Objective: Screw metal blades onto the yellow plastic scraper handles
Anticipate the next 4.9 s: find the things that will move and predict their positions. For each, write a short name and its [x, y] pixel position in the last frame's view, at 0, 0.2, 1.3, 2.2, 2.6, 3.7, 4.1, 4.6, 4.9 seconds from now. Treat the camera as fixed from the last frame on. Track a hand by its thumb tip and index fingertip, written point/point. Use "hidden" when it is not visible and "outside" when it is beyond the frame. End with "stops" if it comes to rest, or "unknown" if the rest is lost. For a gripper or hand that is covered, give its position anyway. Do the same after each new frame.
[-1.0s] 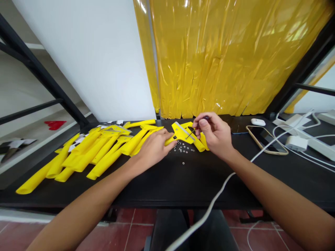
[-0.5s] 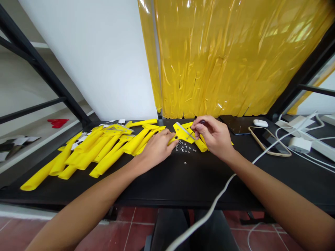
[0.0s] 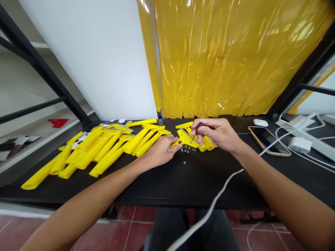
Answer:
left hand: [182, 145]/[176, 151] [183, 144]/[178, 150] [181, 143]/[178, 147] stops
right hand: [196, 131]/[191, 130] [203, 124]/[197, 123] [193, 129]/[189, 124] [195, 124]/[193, 124] [194, 125]/[193, 124] [194, 124]/[195, 123] [193, 125]/[198, 120] [192, 126]/[193, 122] [194, 124]/[193, 123]

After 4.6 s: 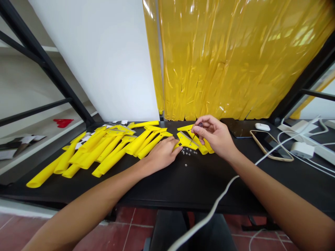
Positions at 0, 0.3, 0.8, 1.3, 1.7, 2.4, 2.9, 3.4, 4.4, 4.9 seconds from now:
small screwdriver: [196, 134] [196, 134] [195, 134] [196, 132] [196, 134] [195, 132] [197, 132] [198, 133] [196, 132] [201, 126]
metal scraper blade: [189, 137] [189, 136] [189, 136] [189, 135] [190, 137] [189, 137] [190, 137] [190, 137] [191, 138] [194, 142]
right hand: [195, 128]/[195, 125] [196, 127]/[195, 126] [195, 130]/[190, 127] [198, 127]/[195, 127] [201, 124]/[197, 124] [200, 122]/[195, 122] [201, 122]/[198, 120] [197, 125]/[198, 122] [199, 122]/[193, 117] [204, 120]/[201, 118]

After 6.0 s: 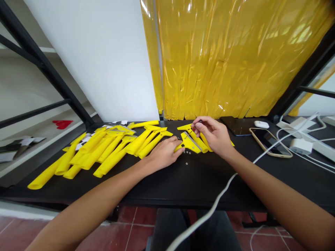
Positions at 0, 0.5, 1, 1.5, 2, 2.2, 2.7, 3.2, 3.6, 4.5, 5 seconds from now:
metal scraper blade: [194, 142] [196, 144] [199, 146] [198, 147] [198, 147] [198, 146] [198, 146] [198, 147] [198, 147] [200, 151] [201, 152]
right hand: [196, 125]/[194, 124] [195, 131]/[189, 130] [200, 123]/[201, 121] [200, 124]/[192, 124] [198, 124]/[194, 122] [199, 123]/[193, 123] [198, 124]/[192, 121] [197, 125]/[194, 122] [197, 124]/[196, 120] [200, 121]/[196, 118] [200, 120]/[200, 119]

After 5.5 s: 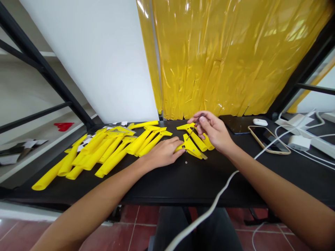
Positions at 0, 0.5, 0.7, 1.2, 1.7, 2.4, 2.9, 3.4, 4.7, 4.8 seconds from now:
yellow scraper handle: [180, 148] [167, 141] [165, 141] [157, 150] [155, 152] [156, 152] [155, 153] [156, 146] [143, 143] [143, 143]
metal scraper blade: [200, 151] [200, 152] [200, 152] [193, 144] [212, 135] hidden hidden [212, 138] stops
yellow plastic clamp plate: [195, 151] [195, 151] [195, 151] [195, 151] [195, 151] [184, 145] [186, 145] [203, 122] hidden hidden
yellow scraper with metal blade: [98, 152] [98, 152] [98, 152] [98, 152] [98, 152] [98, 152] [98, 152] [98, 152] [104, 148] [104, 147]
left hand: [185, 150]/[184, 147] [175, 140]/[179, 133] [175, 139]/[177, 131] [174, 140]/[171, 143] [176, 133]/[172, 145] [173, 134]/[171, 149] [173, 135]/[172, 149] [168, 130]/[166, 134] unknown
right hand: [199, 118]/[196, 118] [194, 145]/[196, 143] [195, 152]/[199, 152] [197, 144]/[199, 147] [209, 129]/[213, 133] [185, 149]/[177, 146] [190, 149]/[194, 147] [206, 126]/[208, 131] [212, 124]/[217, 126] [211, 124]/[216, 125]

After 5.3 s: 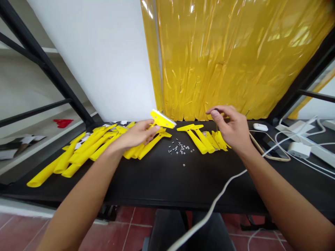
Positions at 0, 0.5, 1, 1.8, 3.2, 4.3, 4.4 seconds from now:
small screwdriver: [214, 111] [195, 133] [192, 134] [195, 137] stops
yellow scraper with metal blade: [147, 130] [166, 155] [167, 158] stops
left hand: [160, 128]/[154, 132] [184, 144]/[176, 148] [183, 145]/[176, 148] [185, 152]/[179, 152] stops
right hand: [212, 112]/[208, 113] [200, 124]/[196, 126] [195, 129]/[190, 131] [198, 129]/[192, 132] [198, 127]/[191, 131] [194, 132]/[189, 128] [192, 135]/[192, 131]

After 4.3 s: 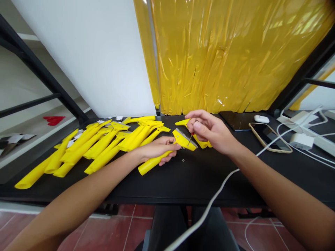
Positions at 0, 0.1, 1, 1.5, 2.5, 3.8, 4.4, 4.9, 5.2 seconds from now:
small screwdriver: [194, 131] [193, 131] [189, 126] [189, 127] [189, 130] [191, 130] [188, 126] stops
left hand: [184, 147]/[177, 148] [184, 146]/[178, 148] [184, 145]/[178, 149] [184, 147]/[178, 151] [185, 156]/[179, 160] [185, 153]/[179, 156] [182, 146]/[181, 145] stops
right hand: [193, 125]/[187, 121] [190, 128]/[190, 124] [195, 118]/[190, 120] [190, 125]/[186, 124] [193, 126]/[187, 122] [189, 128]/[188, 124] [192, 123]/[187, 122] stops

